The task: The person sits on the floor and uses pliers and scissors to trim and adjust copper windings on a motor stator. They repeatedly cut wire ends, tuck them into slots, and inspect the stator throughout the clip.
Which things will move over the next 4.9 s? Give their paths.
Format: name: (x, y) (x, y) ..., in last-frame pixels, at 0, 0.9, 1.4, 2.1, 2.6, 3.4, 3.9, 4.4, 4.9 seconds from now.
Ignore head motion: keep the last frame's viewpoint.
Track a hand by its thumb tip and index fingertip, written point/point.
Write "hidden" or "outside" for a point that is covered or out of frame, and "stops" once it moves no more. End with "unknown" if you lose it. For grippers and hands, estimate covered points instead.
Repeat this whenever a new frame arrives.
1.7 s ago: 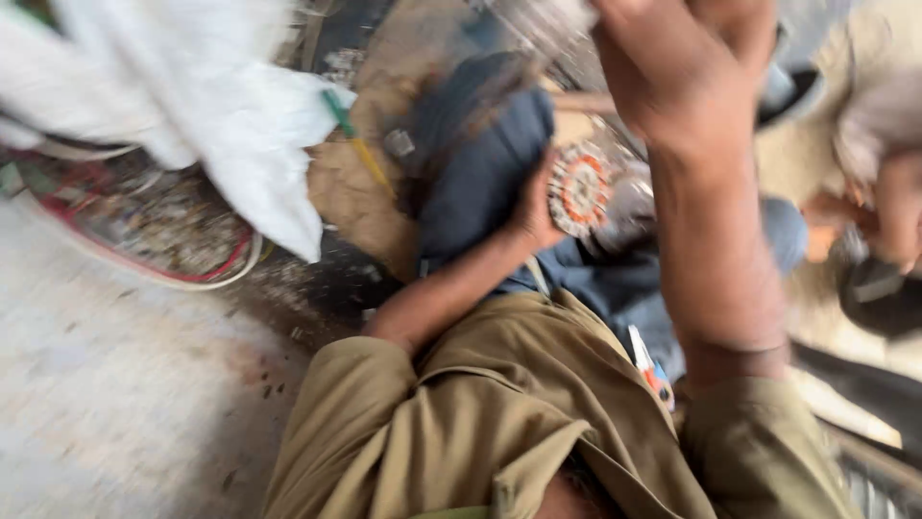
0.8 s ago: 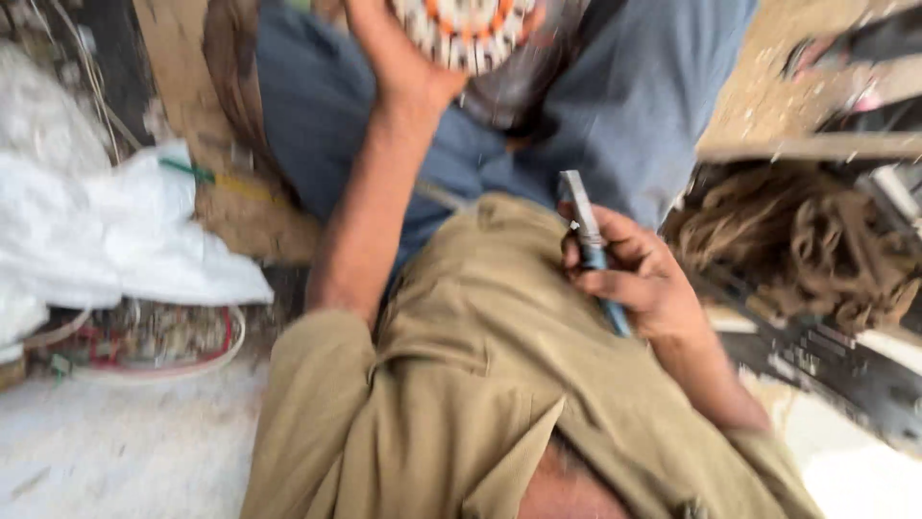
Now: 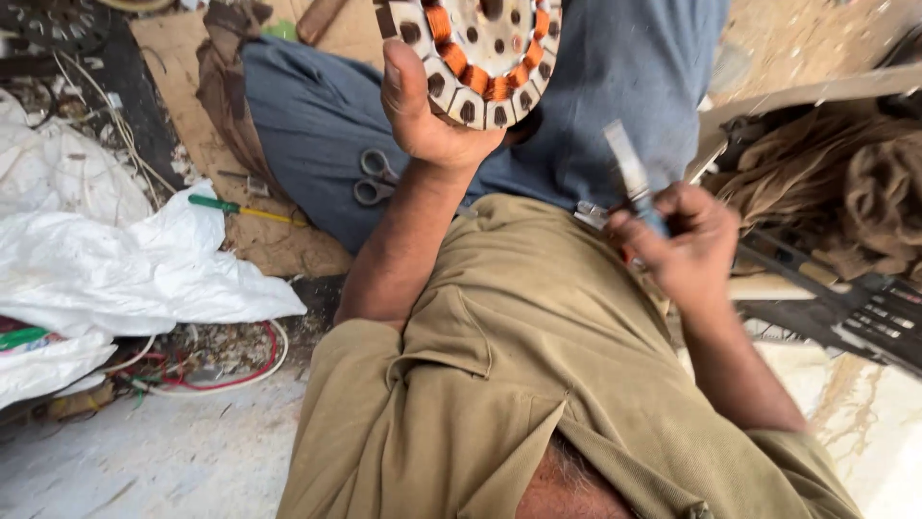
motor stator with copper windings: (475, 43) (484, 63) (470, 62) (514, 62) (468, 77) (260, 137) (214, 275) (239, 247) (267, 296)
blue-handled needle-nose pliers: (638, 195) (572, 201) (546, 179) (600, 154) (701, 182) (629, 166) (523, 149) (415, 158) (379, 169)
small copper wire coil: hidden (508, 120) (525, 113) (591, 131) (668, 157) (598, 142) (487, 136) (378, 145) (337, 167)
left hand: (388, 63)/outside (419, 131)/(474, 32) (441, 128)/(444, 45) (499, 105)/outside (352, 52)/(440, 0) (157, 172)/(208, 87) (153, 316)/(176, 265) (263, 233)/(213, 230) (270, 239)/(194, 221)
right hand: (620, 214)/(642, 219) (615, 252)/(581, 262) (577, 213)/(560, 239) (630, 185)/(587, 212) (674, 219)/(706, 219) (620, 208)/(655, 189) (527, 188)/(553, 154) (430, 197)/(455, 158) (401, 198)/(422, 157)

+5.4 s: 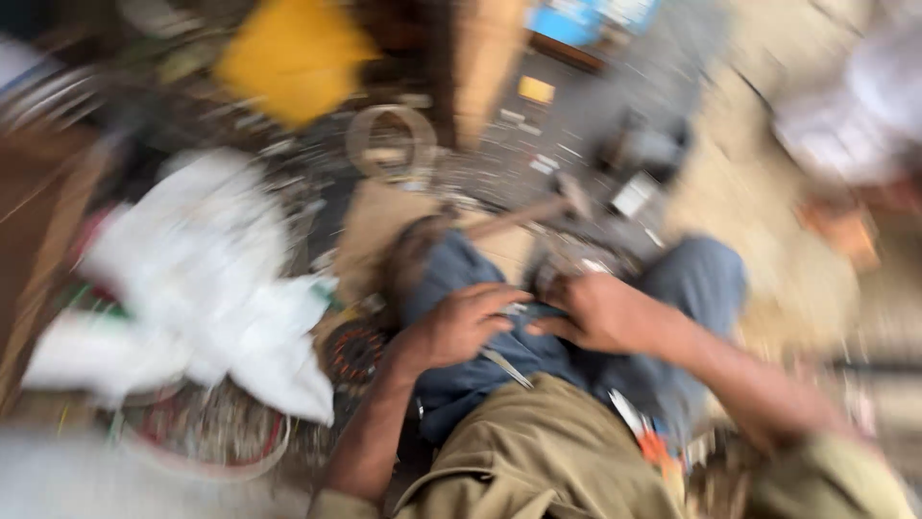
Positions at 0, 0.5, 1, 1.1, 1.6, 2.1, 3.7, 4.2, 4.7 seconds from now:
blue-handled needle-nose pliers: (530, 304) (557, 326) (595, 306) (589, 296) (543, 318) (501, 338) stops
left hand: (507, 324)/(523, 293) (532, 334)/(547, 312) (498, 318)/(511, 309) (479, 304)/(489, 302) (491, 287)/(496, 285) (549, 254)/(561, 189) unknown
right hand: (536, 336)/(547, 308) (567, 351)/(587, 332) (607, 331)/(622, 318) (605, 327)/(619, 318) (483, 344)/(485, 338) (579, 269)/(569, 212) (734, 228)/(724, 216) (679, 304)/(684, 295) (660, 299)/(666, 290)

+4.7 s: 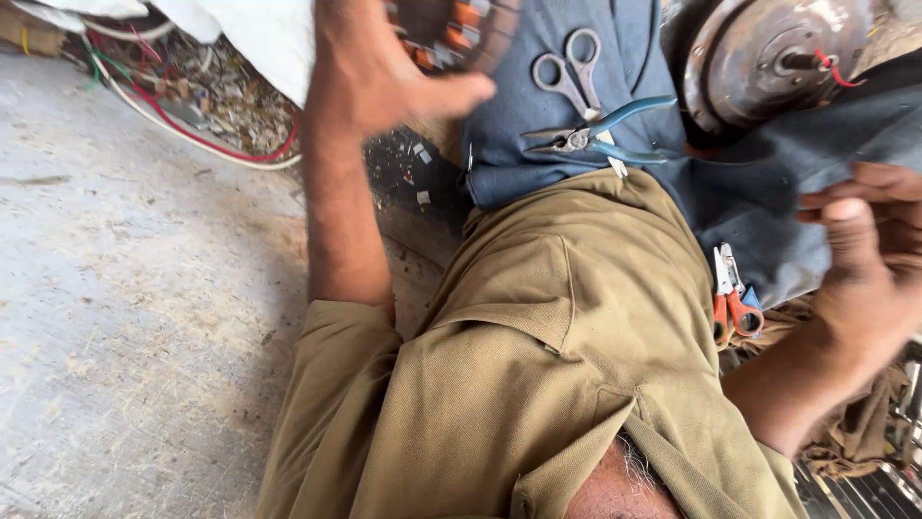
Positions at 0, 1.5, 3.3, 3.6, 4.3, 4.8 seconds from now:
motor stator with copper windings: hidden (863, 120) (651, 67) (672, 55) (762, 103) (750, 112)
right hand: (834, 201)/(848, 190) (880, 223)/(876, 238) unknown

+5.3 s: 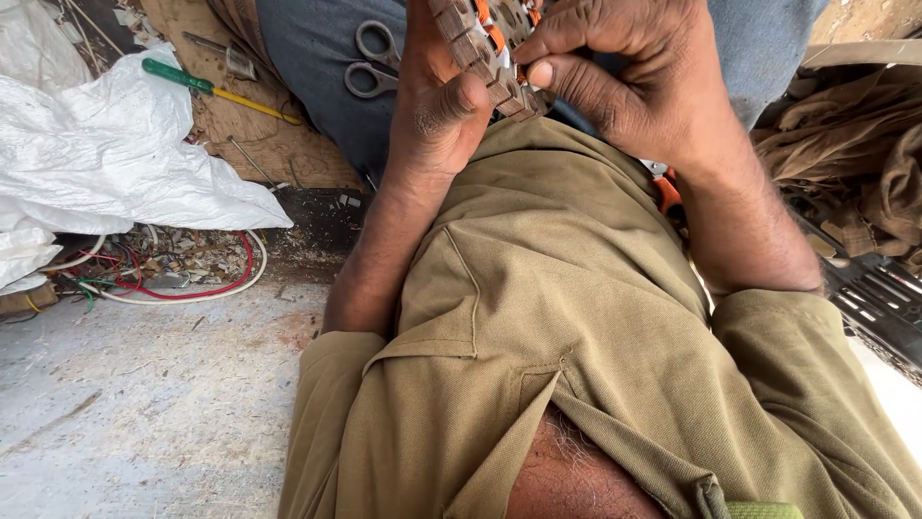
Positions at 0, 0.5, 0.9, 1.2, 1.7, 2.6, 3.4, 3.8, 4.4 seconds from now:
motor stator with copper windings: (493, 46) (492, 47) (464, 58) (432, 33) (467, 91) (496, 12) (694, 71) (674, 75) (684, 62)
left hand: (467, 111)/outside (452, 99)/outside (385, 102)/outside (328, 72)/outside (406, 111)/(486, 19) (410, 38)/outside (661, 78)/(738, 20) (661, 55)/outside (619, 64)/outside
right hand: (535, 68)/(530, 61) (587, 48)/(586, 30) (709, 1)/outside (611, 17)/(618, 7) outside (526, 182)/outside (630, 146)/outside (617, 160)/(755, 6) (620, 150)/outside

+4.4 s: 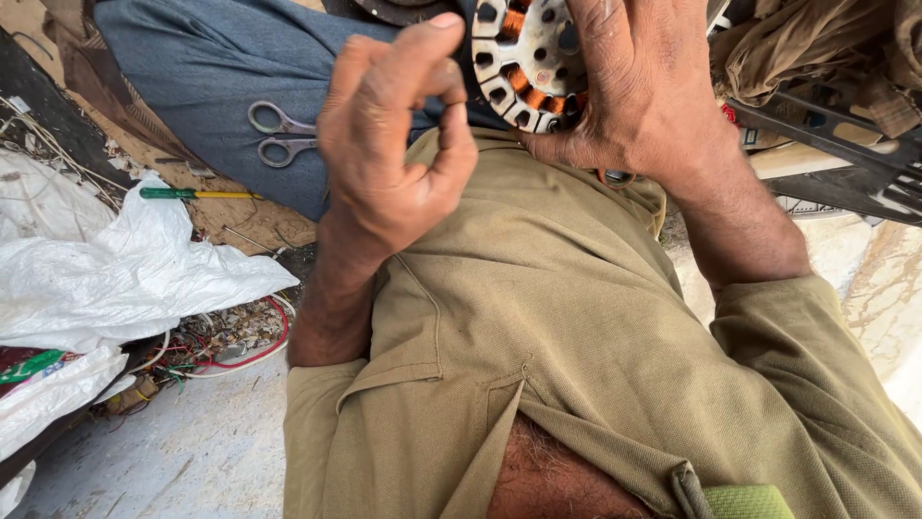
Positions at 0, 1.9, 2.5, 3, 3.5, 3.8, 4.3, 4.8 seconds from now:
motor stator with copper windings: (536, 58) (587, 41) (576, 45) (583, 51) (589, 56) (660, 80) (618, 140) (577, 145)
left hand: (453, 100)/(443, 31) (120, 204)/(57, 196) (544, 16)/outside (537, 22)/outside (470, 18)/outside (590, 239)/outside (589, 151)/(573, 51) (527, 117)/(533, 88)
right hand: (531, 151)/outside (545, 113)/outside (540, 107)/outside unknown

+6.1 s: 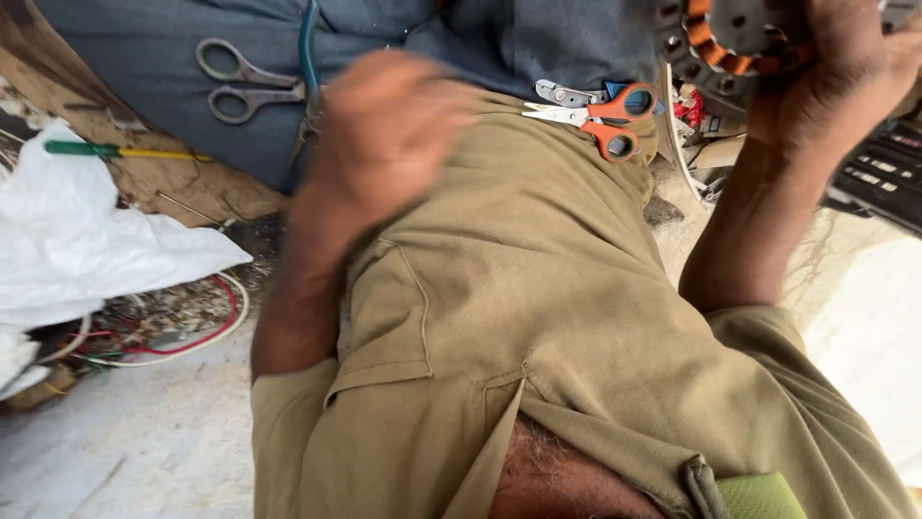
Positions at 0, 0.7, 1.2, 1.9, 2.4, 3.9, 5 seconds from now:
motor stator with copper windings: (738, 36) (769, 40) (671, 76) (593, 81) (588, 71) (593, 96) (610, 105)
orange-handled scissors: (596, 118) (578, 134) (429, 97) (588, 124) (596, 119) (578, 136) (561, 93)
left hand: (472, 112)/(459, 96) (509, 123)/(530, 105) (488, 119)/(458, 85) (593, 141)/(581, 111) (602, 135)/(576, 122) (572, 153)/(568, 126) (575, 115)/(571, 78)
right hand: outside (770, 48)/outside (664, 90)/(711, 39) (607, 126)/(613, 91) (595, 114)/(601, 91) (600, 112)/(611, 92) (622, 175)/(636, 111)

